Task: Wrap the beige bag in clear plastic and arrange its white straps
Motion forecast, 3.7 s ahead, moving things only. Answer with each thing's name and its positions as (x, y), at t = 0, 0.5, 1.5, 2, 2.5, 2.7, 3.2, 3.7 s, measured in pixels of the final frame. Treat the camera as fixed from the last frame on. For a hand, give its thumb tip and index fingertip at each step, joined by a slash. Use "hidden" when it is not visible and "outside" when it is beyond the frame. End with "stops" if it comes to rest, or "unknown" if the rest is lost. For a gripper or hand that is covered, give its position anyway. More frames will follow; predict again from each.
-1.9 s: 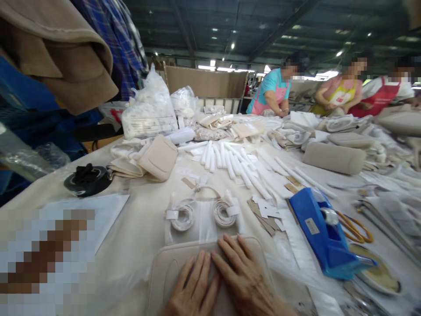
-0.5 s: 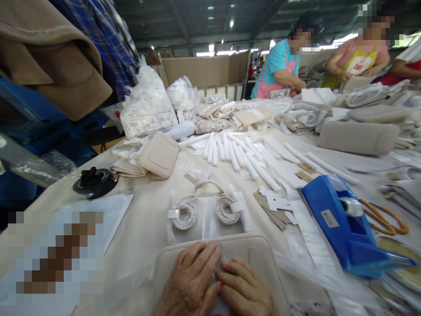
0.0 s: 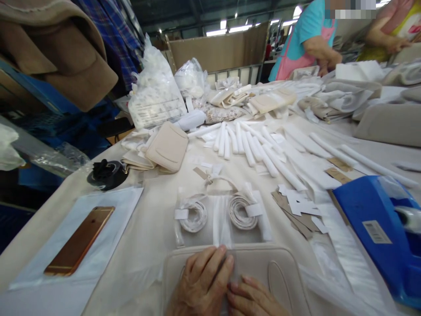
beige bag with coiled straps: (227, 259) (227, 261) (231, 269) (230, 267) (232, 268) (228, 267) stops
clear plastic wrapping strip: (229, 281) (229, 288) outside outside outside outside (230, 309) (230, 299)
left hand: (217, 278)/(229, 261) (220, 287)/(232, 266) outside/(232, 264) outside/(233, 261) outside/(232, 262) (222, 312)/(233, 263) (214, 313)/(233, 265) (219, 296)/(227, 267)

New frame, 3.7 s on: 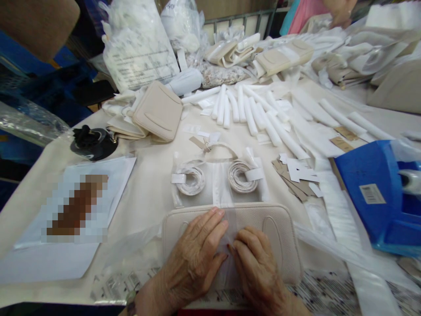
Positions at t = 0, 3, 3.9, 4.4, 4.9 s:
right hand: (243, 250)/(231, 249) outside unknown

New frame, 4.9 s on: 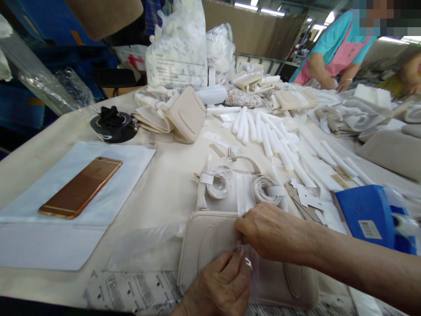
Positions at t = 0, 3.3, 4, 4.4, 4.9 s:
left hand: (247, 286)/(251, 275) (248, 293)/(258, 271) (247, 296)/(255, 277) (247, 297)/(254, 278) (239, 298)/(246, 288)

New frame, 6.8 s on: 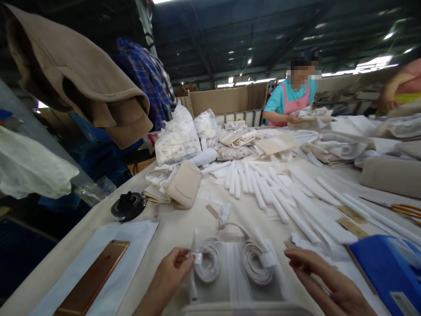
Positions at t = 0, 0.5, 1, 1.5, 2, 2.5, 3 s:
beige bag with coiled straps: (237, 285) (225, 258) (227, 290) (224, 303) (242, 306) (239, 309) (239, 309)
left hand: (190, 258)/(188, 257) (208, 260)/(199, 248) (214, 257)/(210, 256) (215, 259)/(210, 264) (232, 259)/(230, 246) (266, 245)/(250, 239) (262, 247)/(253, 239)

